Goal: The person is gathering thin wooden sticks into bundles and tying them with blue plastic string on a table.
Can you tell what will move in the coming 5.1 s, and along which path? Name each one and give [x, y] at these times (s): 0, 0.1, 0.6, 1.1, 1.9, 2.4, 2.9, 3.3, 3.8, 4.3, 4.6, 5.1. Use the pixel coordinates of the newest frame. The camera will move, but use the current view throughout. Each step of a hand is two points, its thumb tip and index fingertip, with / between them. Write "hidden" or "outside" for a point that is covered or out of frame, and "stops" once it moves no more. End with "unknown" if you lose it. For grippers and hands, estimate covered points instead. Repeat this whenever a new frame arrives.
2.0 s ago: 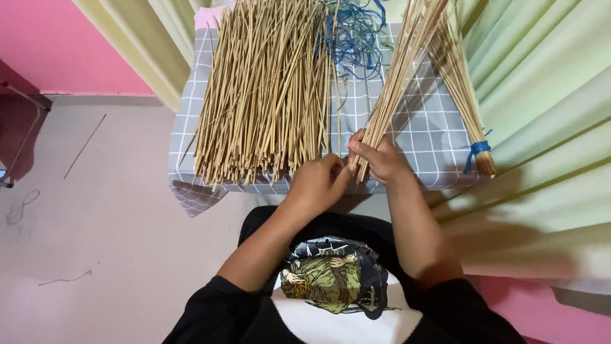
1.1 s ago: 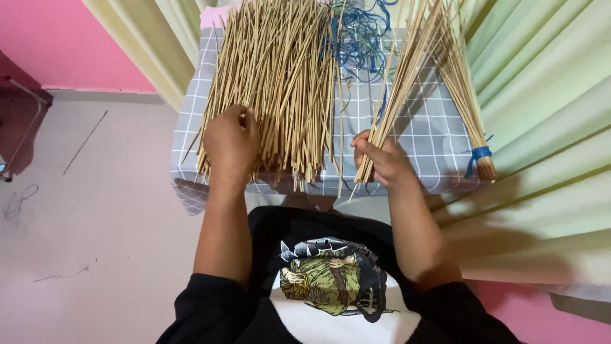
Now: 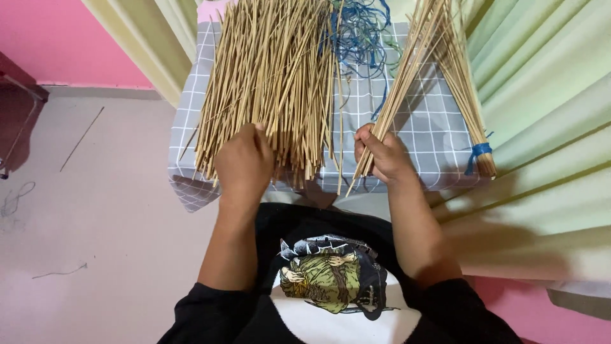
left hand: [264, 131]/[263, 145] [255, 132]/[252, 147] [347, 174]/[343, 173] [327, 165]/[325, 169] [239, 133]/[239, 145] [353, 184]/[351, 183] [249, 127]/[249, 136] [281, 144]/[277, 147] [345, 170]/[342, 172] [248, 135]/[243, 141] [346, 169]/[339, 168] [335, 167]/[333, 168]

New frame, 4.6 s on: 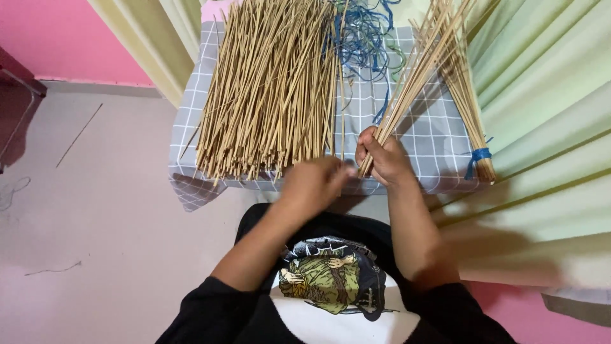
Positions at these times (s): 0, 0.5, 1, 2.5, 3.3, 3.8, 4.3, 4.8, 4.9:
bunch of thin wooden sticks: [409, 88] [405, 88] [416, 86] [396, 88] [406, 89] [402, 90] [385, 80] [393, 84] [393, 85]
left hand: [348, 172]/[341, 171] [337, 170]/[334, 171] [245, 138]/[243, 151] [347, 170]/[343, 169] [242, 137]/[241, 149] [286, 141]/[285, 139] [365, 171]/[362, 163] [356, 159]/[354, 159] [347, 158]/[349, 160]
right hand: [365, 133]/[361, 141] [362, 136]/[358, 145] [371, 130]/[366, 139] [368, 130]/[353, 143] [373, 129]/[358, 145] [373, 128]/[356, 145] [370, 138]/[341, 136] stops

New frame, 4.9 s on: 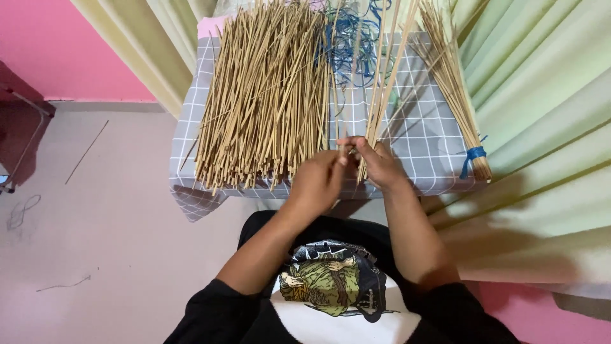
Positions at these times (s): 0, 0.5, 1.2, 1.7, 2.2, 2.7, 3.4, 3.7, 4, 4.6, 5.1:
bunch of thin wooden sticks: [384, 88] [395, 88] [384, 88] [393, 85] [389, 86] [388, 87] [382, 84] [373, 84] [375, 81] [346, 83] [344, 79]
thin wooden stick: hidden hidden hidden hidden hidden hidden hidden [362, 74] [341, 73] [160, 59] [207, 98]
left hand: [340, 161]/[342, 163] [242, 143]/[241, 136] [348, 169]/[352, 167] [246, 141]/[247, 143] [241, 131]/[239, 126] [257, 127]/[256, 125] [290, 144]/[288, 142] [259, 142]/[257, 147] [344, 155]/[341, 147] [176, 113]/[167, 92] [213, 141]/[213, 133]
right hand: [360, 135]/[340, 140] [370, 130]/[348, 140] [364, 137]/[339, 133] [372, 129]/[347, 137] [369, 129]/[346, 138] [368, 131]/[346, 141] [368, 132]/[349, 129] [368, 129]/[352, 133] [360, 143]/[349, 153] [365, 131]/[351, 129] [362, 132]/[349, 130]

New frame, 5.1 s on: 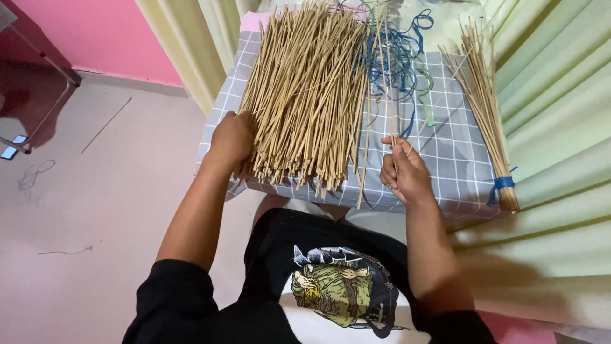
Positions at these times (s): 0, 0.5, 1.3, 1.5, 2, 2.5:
bunch of thin wooden sticks: [388, 91] [395, 97] [362, 100] [384, 86] [377, 84] hidden
thin wooden stick: hidden hidden [273, 80] [232, 86] [228, 85] [232, 59]
left hand: [246, 133]/[246, 125] [266, 127]/[267, 117] [281, 153]/[288, 151] [232, 166]/[239, 162] [215, 172]/[222, 168] [214, 107]/[214, 101]
right hand: [398, 145]/[384, 141] [390, 148]/[382, 145] [349, 160]/[352, 154] [371, 134]/[384, 112] [362, 116]/[374, 88] [356, 132]/[362, 119]

